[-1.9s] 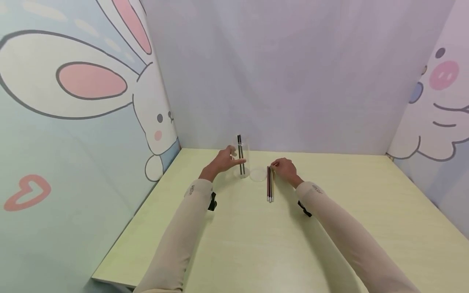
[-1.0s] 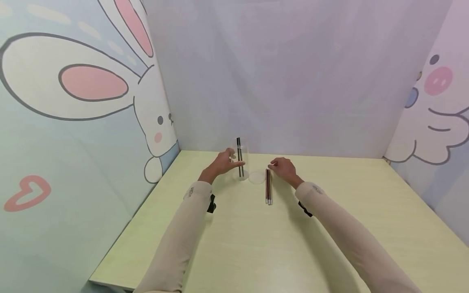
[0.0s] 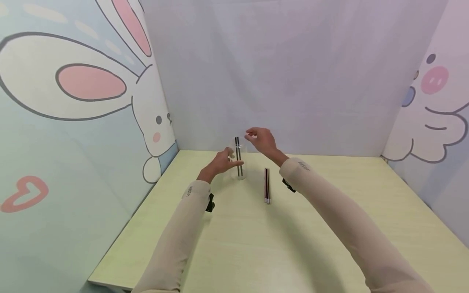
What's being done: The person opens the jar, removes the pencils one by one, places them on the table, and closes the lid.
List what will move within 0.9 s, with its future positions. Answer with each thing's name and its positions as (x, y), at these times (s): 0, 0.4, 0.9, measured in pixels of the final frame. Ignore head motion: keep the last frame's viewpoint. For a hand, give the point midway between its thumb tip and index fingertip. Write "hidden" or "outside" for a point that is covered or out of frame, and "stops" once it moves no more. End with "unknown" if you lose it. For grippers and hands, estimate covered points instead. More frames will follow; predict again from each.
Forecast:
right hand: (246, 134) (237, 135) (237, 136)

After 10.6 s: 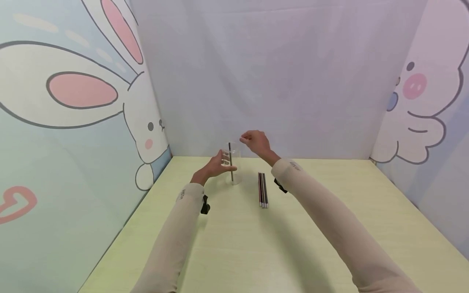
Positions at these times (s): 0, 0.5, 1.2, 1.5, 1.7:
right hand: (240, 138) (230, 140) stops

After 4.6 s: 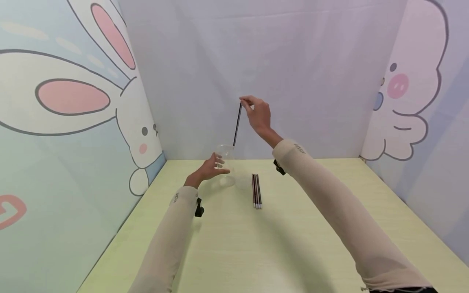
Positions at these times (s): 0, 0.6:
dark green striped pencil: (237, 125) (256, 143)
right hand: (240, 98) (257, 116)

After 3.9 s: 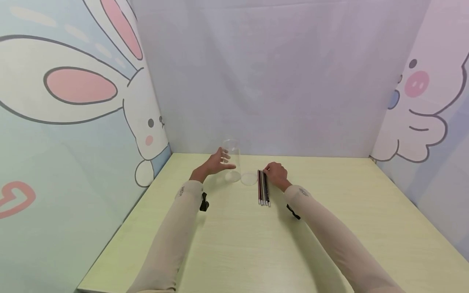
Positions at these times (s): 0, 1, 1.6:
right hand: (265, 172) (252, 167) (247, 180)

